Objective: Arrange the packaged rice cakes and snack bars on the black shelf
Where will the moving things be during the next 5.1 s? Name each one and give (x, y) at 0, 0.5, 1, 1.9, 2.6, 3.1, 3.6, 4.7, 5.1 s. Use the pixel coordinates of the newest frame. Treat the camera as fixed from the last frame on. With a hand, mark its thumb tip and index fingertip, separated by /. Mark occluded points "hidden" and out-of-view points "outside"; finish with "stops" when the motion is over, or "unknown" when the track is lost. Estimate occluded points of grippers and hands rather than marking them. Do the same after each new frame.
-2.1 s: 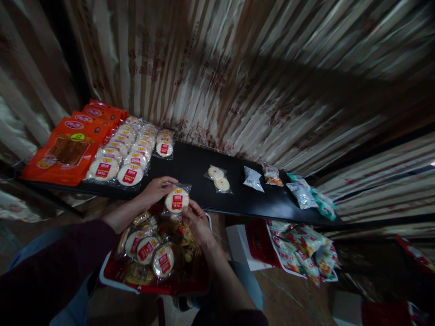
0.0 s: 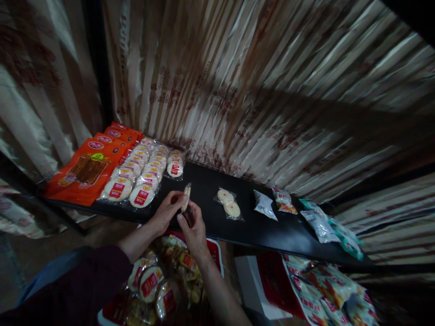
round rice cake packet with red label: (186, 198) (183, 188) (178, 180) (176, 174) (176, 173) stops
left hand: (188, 197)/(185, 196) (179, 190)/(180, 186) (178, 188)/(179, 180) (180, 187)/(182, 179) (179, 188)/(181, 180) (179, 186)/(178, 176) stops
right hand: (181, 216)/(186, 201) (184, 200)/(184, 192) (183, 184)/(181, 182) (181, 180)/(181, 176) (182, 181)/(184, 176) (182, 178)/(185, 172) (180, 178)/(186, 170) (179, 180)/(183, 171) (180, 184)/(181, 173)

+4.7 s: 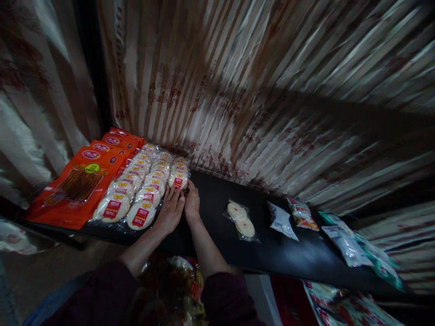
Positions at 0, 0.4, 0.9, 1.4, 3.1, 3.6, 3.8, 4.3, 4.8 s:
round rice cake packet with red label: hidden hidden outside outside (156, 310) (150, 313) (160, 309) (183, 299) hidden
left hand: (182, 198)/(180, 189) (182, 200)/(183, 189) (183, 216)/(185, 207) (173, 295)/(182, 284) unknown
right hand: (183, 193)/(187, 181) (184, 198)/(185, 184) (187, 218)/(184, 206) (182, 299)/(177, 280) outside/(179, 302) (176, 318)/(174, 316) unknown

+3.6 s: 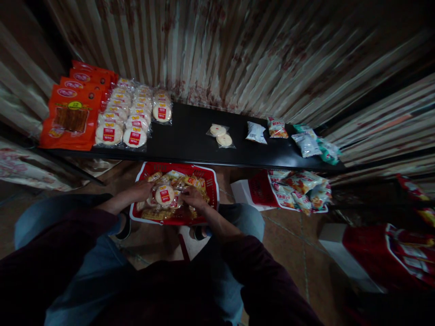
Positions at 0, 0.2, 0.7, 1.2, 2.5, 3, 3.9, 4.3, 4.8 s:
round rice cake packet with red label: hidden hidden (153, 183) (157, 181) (174, 178) (173, 181) (183, 162) (188, 157) (191, 154)
round rice cake packet with red label: (164, 196) (170, 193) (184, 187) hidden hidden hidden (188, 185) stops
left hand: (152, 191)/(156, 188) (155, 183)/(159, 182) (153, 172)/(156, 167) (154, 170)/(159, 165) (170, 173)/(168, 172) (170, 173)/(169, 173) (182, 153)/(180, 150) (187, 146)/(185, 149) (187, 148)/(186, 147)

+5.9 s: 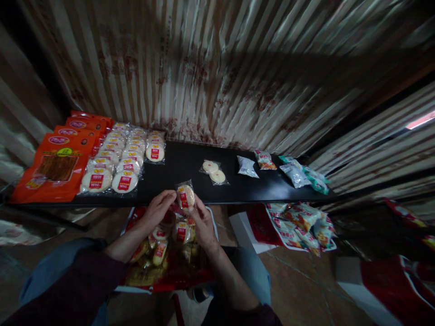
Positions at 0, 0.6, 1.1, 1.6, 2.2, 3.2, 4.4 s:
round rice cake packet with red label: (186, 197) (176, 199) (174, 200) (176, 197) (185, 194) (183, 192) (168, 168)
left hand: (177, 194)/(179, 195) (175, 196)/(179, 193) (167, 193)/(174, 193) (175, 193)/(176, 190) (180, 198)/(178, 186) (175, 201)/(175, 183) (157, 177)/(159, 167)
right hand: (189, 208)/(190, 192) (175, 223)/(180, 198) (185, 212)/(182, 202) (182, 216)/(184, 197) (193, 206)/(189, 199) (192, 202)/(189, 198) (171, 176)/(173, 174)

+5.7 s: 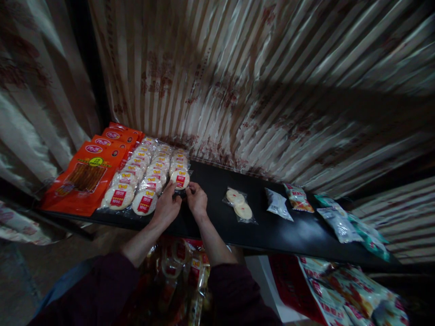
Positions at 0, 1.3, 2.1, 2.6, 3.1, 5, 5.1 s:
left hand: (178, 197)/(179, 183) (179, 197)/(180, 182) (179, 196)/(182, 183) (178, 197)/(183, 186) (177, 197)/(182, 189) (170, 257)/(179, 250) (167, 261)/(178, 252)
right hand: (188, 189)/(187, 184) (184, 184)/(187, 177) (183, 185)/(185, 177) (184, 187)/(185, 179) (186, 194)/(186, 185) (185, 261)/(182, 251) (185, 262)/(181, 254)

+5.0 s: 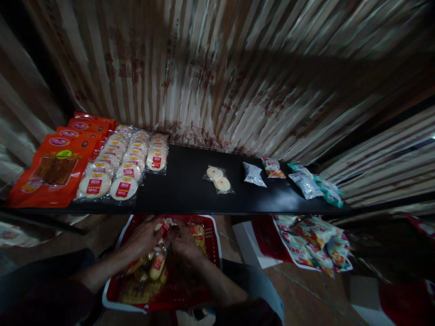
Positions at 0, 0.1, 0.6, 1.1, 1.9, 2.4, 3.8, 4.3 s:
round rice cake packet with red label: (162, 228) (161, 235) (160, 245) (180, 208) (185, 201) (179, 204) (186, 197) (187, 196)
left hand: (156, 232)/(165, 225) (154, 235)/(164, 227) (156, 241)/(167, 227) (174, 214)/(175, 197) (178, 195)/(179, 193) (171, 194)/(173, 198) (175, 207)/(178, 200) (183, 210)/(182, 195)
right hand: (171, 233)/(167, 226) (170, 234)/(167, 229) (171, 239)/(170, 237) (194, 208)/(191, 197) (194, 203)/(192, 194) (189, 206)/(187, 196) (196, 202)/(195, 195) (190, 210)/(191, 194)

